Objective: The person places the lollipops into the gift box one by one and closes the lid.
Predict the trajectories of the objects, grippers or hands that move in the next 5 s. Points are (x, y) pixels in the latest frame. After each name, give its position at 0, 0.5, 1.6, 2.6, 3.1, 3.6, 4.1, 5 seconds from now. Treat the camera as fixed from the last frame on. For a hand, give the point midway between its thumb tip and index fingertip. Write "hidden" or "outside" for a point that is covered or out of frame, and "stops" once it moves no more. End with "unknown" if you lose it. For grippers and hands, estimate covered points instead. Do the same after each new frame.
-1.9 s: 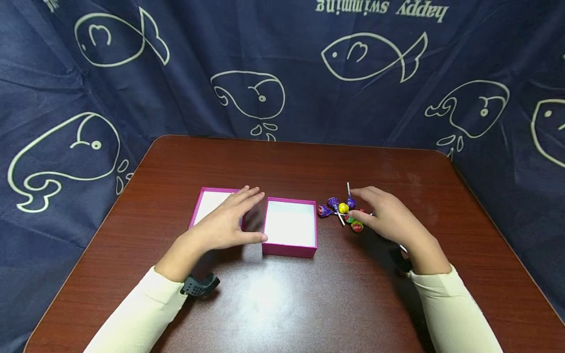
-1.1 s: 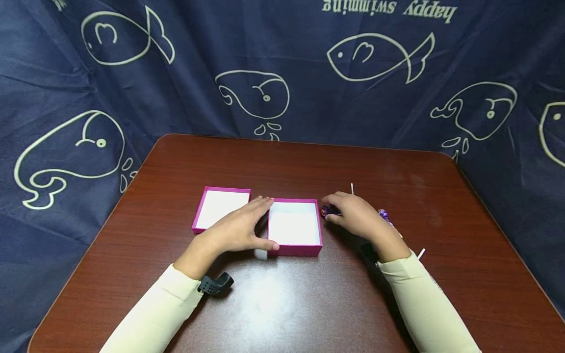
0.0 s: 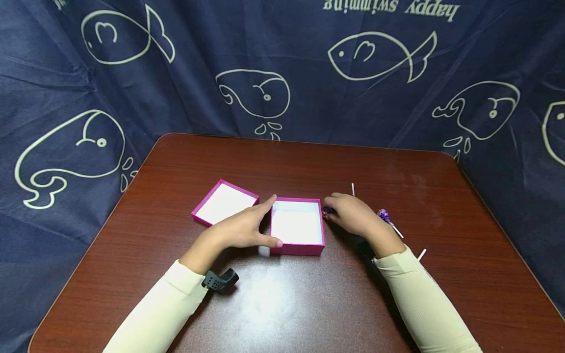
purple lollipop: (328, 211) (328, 206) (296, 205) (285, 236) (286, 239) (283, 243) stops
right hand: (332, 214) (331, 207) (301, 207) (288, 234) (287, 235) (285, 238) (291, 220) (337, 197)

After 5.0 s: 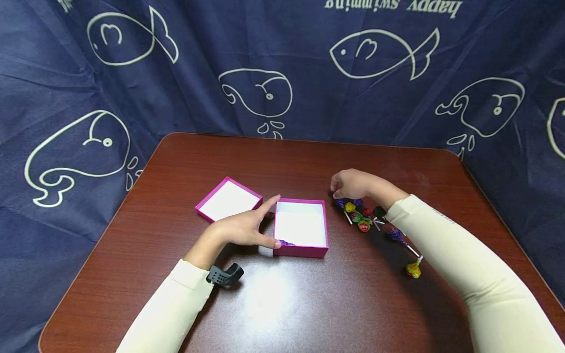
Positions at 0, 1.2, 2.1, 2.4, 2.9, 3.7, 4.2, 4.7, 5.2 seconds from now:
purple lollipop: (342, 205) (330, 198) (311, 208) (300, 213) (294, 231) (292, 239) stops
right hand: (339, 195) (331, 192) (312, 206) (302, 215) (298, 230) (297, 239) (301, 218) (328, 200) (344, 200)

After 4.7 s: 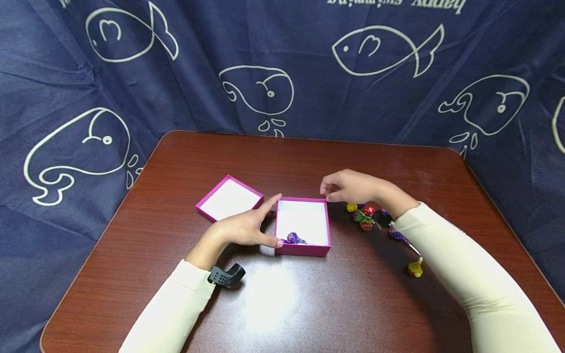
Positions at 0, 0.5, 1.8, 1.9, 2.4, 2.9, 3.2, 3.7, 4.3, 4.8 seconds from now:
purple lollipop: hidden hidden (360, 199) (359, 198) (348, 196) (338, 192) (331, 192) (316, 198) (298, 212) (290, 220)
right hand: (330, 198) (346, 199) (361, 199) (359, 198) (348, 196) (337, 192) (330, 193) (316, 200) (300, 215) (292, 222)

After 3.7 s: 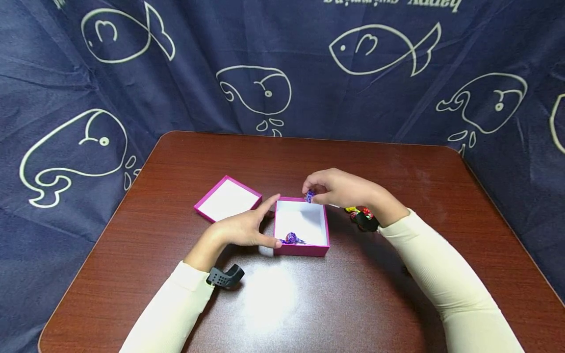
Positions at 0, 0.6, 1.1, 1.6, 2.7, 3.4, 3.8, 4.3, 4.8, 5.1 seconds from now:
purple lollipop: (313, 198) (296, 212) (288, 220) (285, 230) stops
right hand: (314, 199) (298, 215) (290, 222) (288, 230) (293, 220) (332, 196) (346, 201) (351, 203) (351, 206) (350, 202)

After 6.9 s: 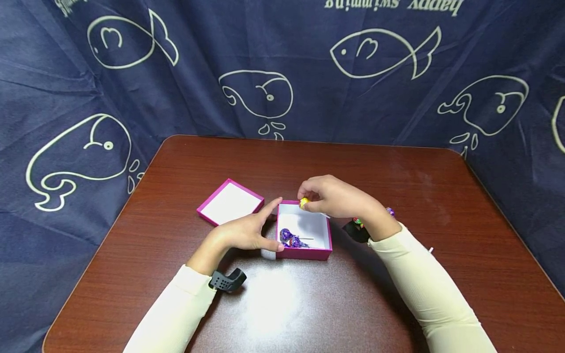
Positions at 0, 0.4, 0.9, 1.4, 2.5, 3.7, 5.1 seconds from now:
yellow lollipop: (305, 203) (297, 209) (294, 223) (294, 228) stops
green and red lollipop: (358, 223) hidden hidden hidden hidden (358, 219) (345, 211)
right hand: (307, 205) (299, 213) (297, 226) (297, 230) (326, 210) (360, 219) (349, 212)

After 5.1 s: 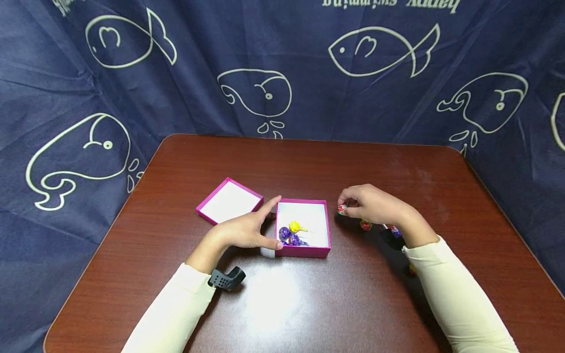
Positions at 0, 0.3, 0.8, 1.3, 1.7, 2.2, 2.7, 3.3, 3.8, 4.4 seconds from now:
green and red lollipop: (343, 209) (341, 207) (328, 204) (312, 203) (299, 208) (289, 215) (286, 218) (285, 221) stops
right hand: (348, 210) (345, 209) (332, 206) (316, 206) (301, 211) (292, 217) (291, 220) (290, 224) (291, 221) (327, 200)

